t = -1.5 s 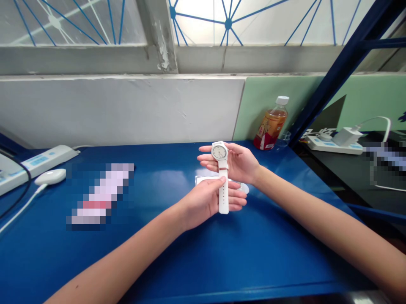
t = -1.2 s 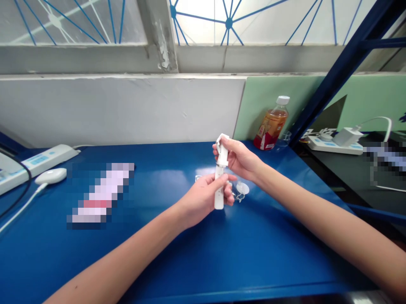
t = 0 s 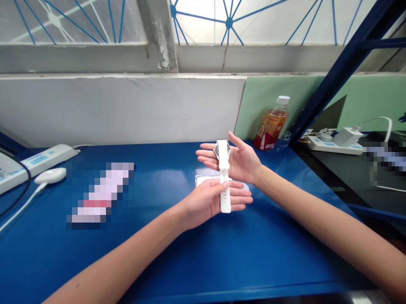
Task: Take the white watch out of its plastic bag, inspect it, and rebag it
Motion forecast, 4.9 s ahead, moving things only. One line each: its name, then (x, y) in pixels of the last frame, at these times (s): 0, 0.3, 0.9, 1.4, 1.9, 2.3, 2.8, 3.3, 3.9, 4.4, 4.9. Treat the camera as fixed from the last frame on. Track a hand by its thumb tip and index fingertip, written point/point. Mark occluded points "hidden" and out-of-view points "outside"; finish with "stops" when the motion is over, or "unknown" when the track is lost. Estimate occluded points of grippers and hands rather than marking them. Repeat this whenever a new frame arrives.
white wristwatch: (223, 168) (223, 168) (223, 168) (229, 155) (218, 158) (223, 169) (223, 168) (223, 170) (207, 154) (233, 176) (243, 176)
clear plastic bag with white label: (203, 178) (203, 178) (203, 178) (203, 178) (203, 178) (203, 178) (203, 178) (203, 178) (203, 178) (228, 190) (222, 187)
left hand: (234, 181)/(246, 187) (234, 182)/(246, 186) (228, 179)/(246, 187) (215, 165)/(239, 183) (227, 169)/(234, 170) (232, 171)/(241, 188) (231, 172)/(240, 188) (234, 173)/(241, 190) (215, 161)/(218, 165) (229, 192)/(228, 166) (220, 199)/(221, 177)
right hand: (226, 134)/(202, 147) (228, 133)/(202, 147) (229, 133)/(201, 146) (232, 129)/(225, 131) (214, 143)/(204, 154) (226, 129)/(200, 145) (230, 127)/(199, 140) (227, 129)/(197, 150) (224, 140)/(216, 142) (238, 170)/(234, 171) (249, 165)/(246, 171)

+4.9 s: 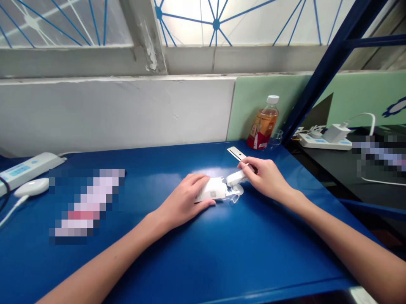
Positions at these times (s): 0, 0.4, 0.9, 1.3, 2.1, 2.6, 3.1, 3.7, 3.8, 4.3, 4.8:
white wristwatch: (236, 177) (228, 182) (227, 182) (221, 183) hidden hidden hidden hidden hidden hidden hidden
right hand: (242, 166)/(240, 172) (231, 176)/(229, 178) (238, 187)/(229, 183) (230, 188)/(223, 186) (225, 195)/(225, 169) (220, 208)/(219, 170) (233, 185)/(225, 174) (223, 201)/(213, 181) (223, 201)/(215, 179) (218, 213)/(213, 180) (215, 233)/(214, 181)

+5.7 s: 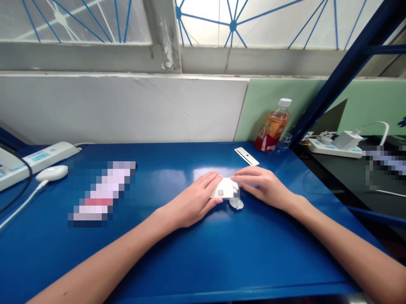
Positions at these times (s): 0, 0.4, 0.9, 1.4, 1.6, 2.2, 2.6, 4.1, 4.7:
white wristwatch: hidden (246, 172) (234, 186) (227, 187) stops
clear plastic bag with white label: (224, 189) (241, 180) (234, 196) (228, 195) (227, 194) (226, 193) (226, 193) (222, 187) (222, 187)
left hand: (221, 199)/(224, 179) (213, 187)/(217, 167) (225, 218)/(228, 174) (222, 214)/(221, 176) (222, 217)/(221, 176) (223, 216)/(219, 174) (221, 212)/(219, 174) (215, 201)/(212, 173) (214, 201)/(213, 173)
right hand: (241, 184)/(231, 182) (254, 159)/(250, 162) (237, 171)/(233, 173) (240, 208)/(230, 172) (240, 214)/(230, 172) (240, 215)/(231, 170) (240, 213)/(229, 171) (240, 201)/(232, 172) (240, 201)/(233, 173)

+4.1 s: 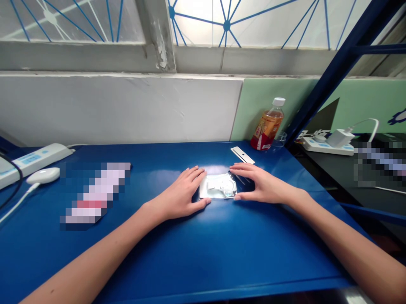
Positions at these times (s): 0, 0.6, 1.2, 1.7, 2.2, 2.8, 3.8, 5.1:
left hand: (211, 201)/(208, 173) (210, 201)/(209, 173) (212, 197)/(212, 176) (206, 183)/(214, 170) (214, 205)/(213, 174) (213, 206)/(207, 173) (217, 201)/(212, 174) (215, 203)/(214, 178)
right hand: (235, 200)/(228, 172) (235, 200)/(229, 172) (239, 205)/(228, 172) (240, 176)/(232, 175) (235, 178)/(229, 174) (234, 204)/(225, 172) (227, 197)/(224, 176) (237, 186)/(222, 178)

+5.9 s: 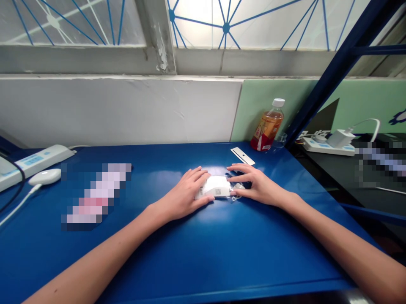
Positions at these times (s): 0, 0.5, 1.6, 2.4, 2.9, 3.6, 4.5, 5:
white wristwatch: hidden (232, 181) (256, 168) (253, 172) (228, 178) (230, 175) (229, 174) (229, 169)
clear plastic bag with white label: (216, 187) (214, 186) (213, 185) (206, 184) stops
left hand: (213, 199)/(215, 177) (212, 198)/(212, 176) (210, 197)/(209, 175) (240, 200)/(241, 185) (237, 179)/(247, 195) (233, 183)/(251, 201) (235, 180)/(248, 197) (230, 179)/(243, 189)
right hand: (231, 194)/(225, 183) (239, 186)/(232, 180) (248, 162)/(255, 166) (262, 147)/(242, 155) (224, 155)/(208, 153) (233, 147)/(209, 161) (234, 146)/(210, 160) (237, 143)/(215, 151)

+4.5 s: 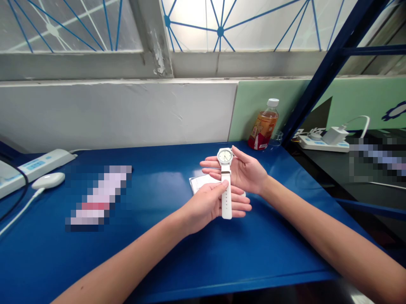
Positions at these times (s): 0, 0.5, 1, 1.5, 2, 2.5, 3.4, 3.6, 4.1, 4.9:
white wristwatch: (226, 173) (226, 168) (228, 165) (231, 171) (232, 173) (229, 172) (231, 175) (231, 175) (230, 167) (225, 170)
left hand: (232, 179)/(244, 194) (227, 178)/(240, 187) (227, 177)/(236, 183) (239, 185)/(246, 192) (237, 187)/(245, 185) (232, 183)/(243, 183) (236, 187)/(246, 192) (235, 186)/(246, 191) (222, 175)/(238, 183) (236, 180)/(241, 188)
right hand: (230, 146)/(207, 160) (233, 143)/(212, 151) (233, 143)/(216, 149) (229, 147)/(213, 148) (229, 146)/(212, 153) (238, 139)/(212, 154) (246, 136)/(215, 156) (249, 134)/(216, 155) (236, 144)/(222, 147) (229, 148)/(211, 154)

